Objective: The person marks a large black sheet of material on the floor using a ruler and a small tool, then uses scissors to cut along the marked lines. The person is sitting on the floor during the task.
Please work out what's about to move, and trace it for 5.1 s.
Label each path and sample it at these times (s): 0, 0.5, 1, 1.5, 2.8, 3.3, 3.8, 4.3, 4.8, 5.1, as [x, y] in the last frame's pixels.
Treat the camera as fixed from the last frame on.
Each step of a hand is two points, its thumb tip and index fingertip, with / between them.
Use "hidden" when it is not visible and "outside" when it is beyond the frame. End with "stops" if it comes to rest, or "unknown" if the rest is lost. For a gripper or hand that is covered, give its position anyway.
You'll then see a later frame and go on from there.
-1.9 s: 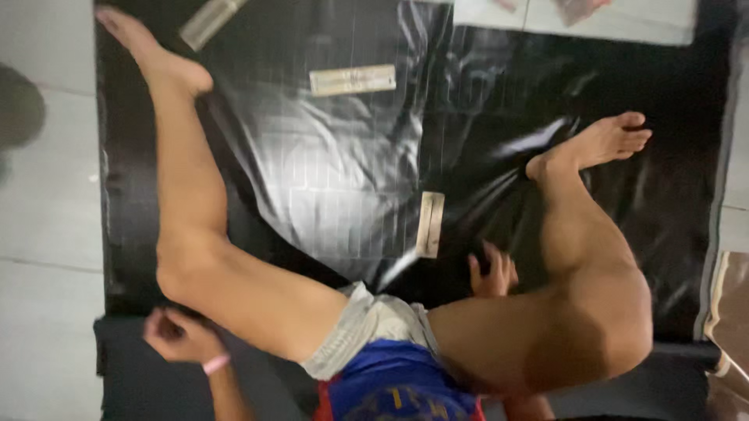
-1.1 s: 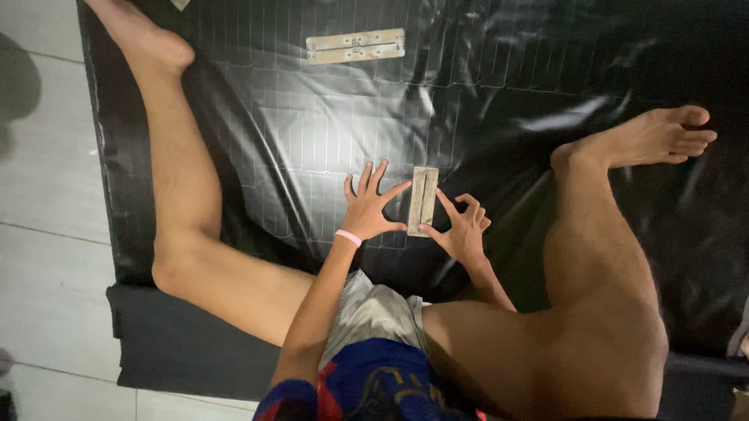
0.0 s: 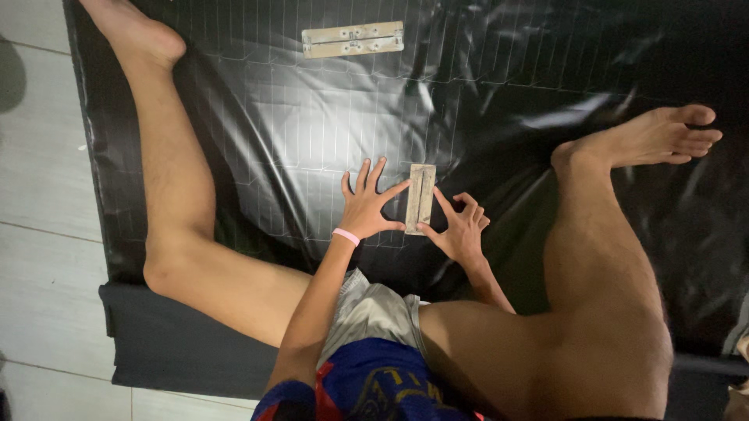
short rectangular slotted template: [420, 199] [420, 199] [421, 199] [421, 200] [447, 200] stops
thin metal marking tool: hidden hidden [443, 175] [421, 237] [455, 223] [463, 222] [475, 186] [441, 241] [456, 185] [466, 201]
left hand: [405, 234]/[409, 182] [411, 230]/[410, 185] [408, 225]/[425, 179] [407, 224]/[427, 178] [437, 230]/[437, 180] [437, 232]/[435, 181] [436, 232]/[437, 181] [436, 230]/[436, 181] [436, 232]/[437, 181] [440, 227]/[440, 176]
right hand: [418, 230]/[436, 194] [431, 219]/[446, 190] [458, 185]/[452, 174] [438, 252]/[425, 245] [470, 239]/[463, 227] [480, 235]/[474, 224] [485, 203]/[480, 191] [459, 256]/[449, 247] [473, 216]/[463, 207] [467, 249]/[460, 242]

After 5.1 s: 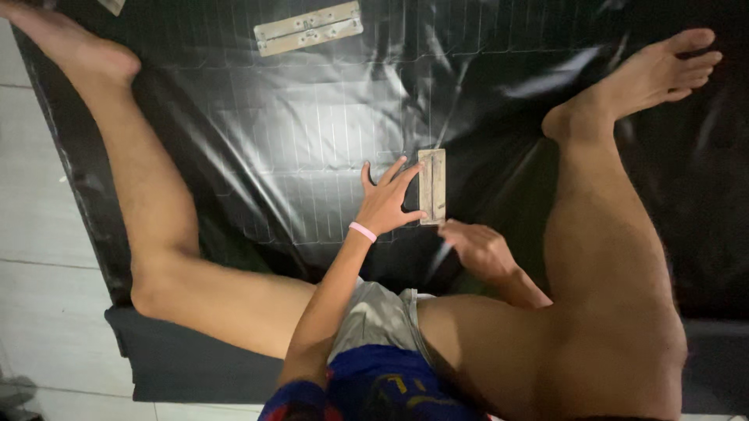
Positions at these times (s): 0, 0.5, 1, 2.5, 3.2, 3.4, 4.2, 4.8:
short rectangular slotted template: [432, 187] [448, 102] [448, 98] [451, 96] [449, 97] [448, 100] [449, 100] [467, 93]
thin metal marking tool: [450, 187] [469, 210] [471, 192] [488, 128] [460, 144] [451, 149] [469, 125] [468, 120]
left hand: [427, 217]/[421, 164] [442, 141]/[433, 72] [441, 138]/[436, 73] [442, 141]/[440, 80] [436, 141]/[455, 81] [436, 142]/[454, 82] [437, 143]/[452, 81] [463, 140]/[460, 72]
right hand: [457, 238]/[448, 232] [488, 224]/[480, 213] [493, 202]/[484, 193] [514, 136]/[502, 129] [476, 131]/[468, 124] [470, 165]/[457, 157] [484, 130]/[476, 124] [490, 135]/[481, 131]

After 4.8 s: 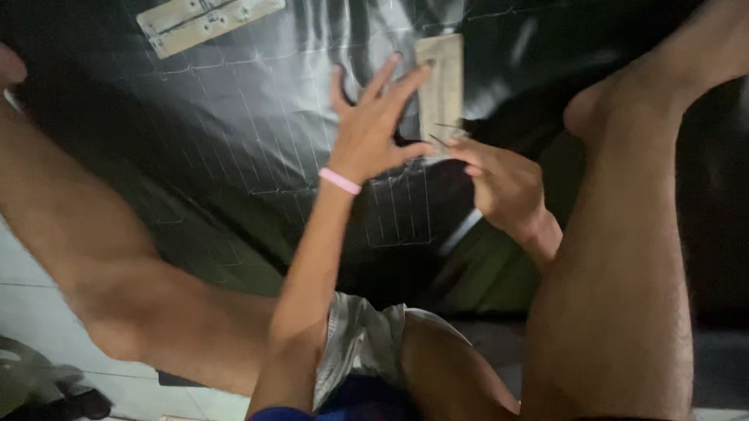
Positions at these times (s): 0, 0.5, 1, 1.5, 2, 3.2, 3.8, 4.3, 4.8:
short rectangular slotted template: [441, 96] [462, 95] [461, 96] [462, 95] [465, 95] [463, 95] [508, 91] stops
thin metal marking tool: [440, 141] [480, 148] [495, 110] [476, 139] [458, 166] [466, 154] [498, 161] [541, 90] [543, 125]
left hand: [439, 159]/[428, 69] [457, 159]/[444, 70] [454, 159]/[450, 77] [451, 157]/[467, 89] [452, 157]/[471, 87] [458, 153]/[471, 91] [495, 153]/[512, 94] stops
right hand: [471, 163]/[458, 158] [513, 162]/[502, 152] [523, 132]/[512, 122] [510, 77]/[500, 63] [484, 171]/[479, 156] [481, 180]/[474, 172] [533, 178]/[522, 168] [564, 119]/[557, 102] [537, 103]/[534, 90]

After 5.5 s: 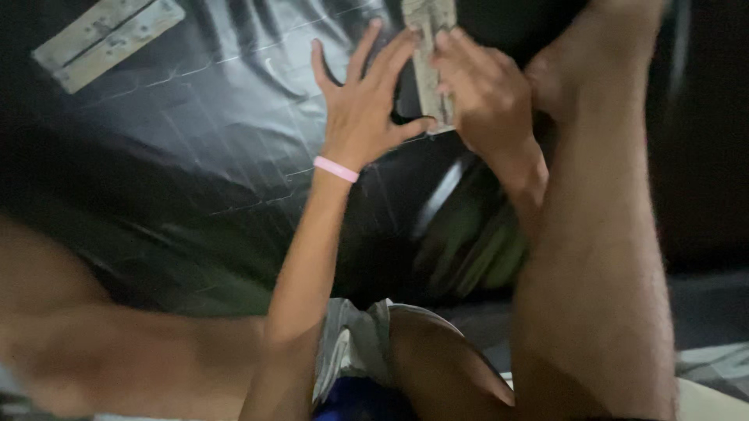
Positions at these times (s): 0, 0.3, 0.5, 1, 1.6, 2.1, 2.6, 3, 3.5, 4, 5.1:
short rectangular slotted template: [433, 64] [438, 61] [496, 67] [490, 93] [490, 93] [491, 93] [482, 66] [487, 71] [484, 69] [486, 65] [487, 63]
thin metal marking tool: [485, 146] [489, 167] hidden hidden hidden hidden hidden hidden hidden outside hidden
left hand: [436, 132]/[415, 40] [448, 127]/[431, 47] [479, 126]/[482, 51] [393, 228]/[378, 203] [415, 228]/[389, 205] [405, 135]/[374, 102] [416, 105]/[381, 67] [474, 126]/[464, 56] [478, 141]/[464, 56] [475, 131]/[500, 26] [480, 134]/[472, 31]
right hand: [463, 90]/[466, 67] [581, 23]/outside outside [519, 383]/[546, 379] [576, 318]/[594, 312] [509, 136]/[527, 61] [506, 110]/[516, 45] [508, 113]/[517, 50] [506, 115]/[516, 54] [584, 21]/[570, 4] [519, 157]/[509, 139]

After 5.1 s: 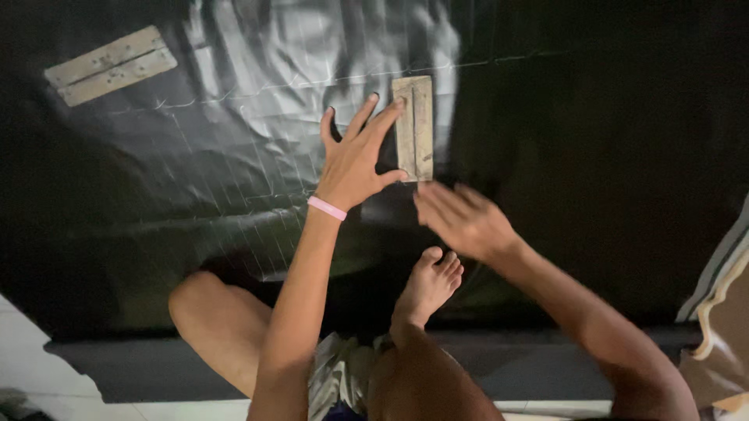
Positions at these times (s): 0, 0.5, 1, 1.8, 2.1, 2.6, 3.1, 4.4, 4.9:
short rectangular slotted template: [413, 129] [452, 122] [452, 122] [453, 123] [460, 121] [494, 117] [492, 116] [542, 105] [535, 108]
thin metal marking tool: hidden [478, 156] [491, 84] [478, 148] [463, 179] [519, 153] [536, 80] [548, 163] [567, 142]
left hand: [405, 182]/[398, 106] [440, 176]/[438, 102] [442, 177]/[441, 105] [437, 178]/[436, 106] [448, 177]/[449, 104] [479, 172]/[482, 98] [478, 173]/[480, 102] [518, 167]/[528, 88] [514, 170]/[520, 92]
right hand: [428, 205]/[421, 190] [507, 176]/[495, 163] [509, 109]/[501, 95] [493, 163]/[484, 156] [469, 201]/[465, 188] [547, 168]/[538, 160] [547, 114]/[541, 101] [561, 179]/[557, 171] [597, 158]/[586, 155]

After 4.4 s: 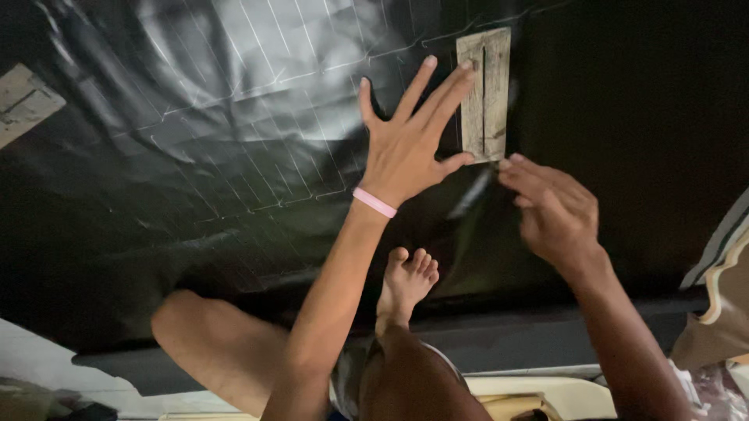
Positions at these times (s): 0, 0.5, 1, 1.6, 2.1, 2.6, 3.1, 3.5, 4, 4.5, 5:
short rectangular slotted template: [483, 96] [475, 100] [475, 101] [474, 100] [478, 98] [528, 85] [526, 86] [525, 86] [523, 84] [524, 85] [580, 75]
thin metal marking tool: [496, 165] [514, 139] [520, 41] [493, 171] [487, 172] [555, 154] [562, 132] [567, 45] [531, 162] [530, 153] [592, 154]
left hand: [470, 164]/[463, 78] [466, 169]/[455, 82] [467, 167]/[462, 86] [466, 166]/[455, 79] [469, 164]/[459, 77] [508, 156]/[511, 66] [508, 156]/[512, 68] [507, 156]/[535, 92] [507, 155]/[534, 90] [505, 155]/[510, 69] [556, 144]/[572, 62]
right hand: [513, 181]/[506, 174] [549, 159]/[539, 153] [543, 84]/[532, 71] [535, 186]/[517, 185] [495, 200]/[489, 185] [578, 181]/[571, 169] [598, 156]/[586, 144] [575, 107]/[568, 89] [580, 179]/[564, 182] [537, 180]/[534, 166] [629, 179]/[616, 173]

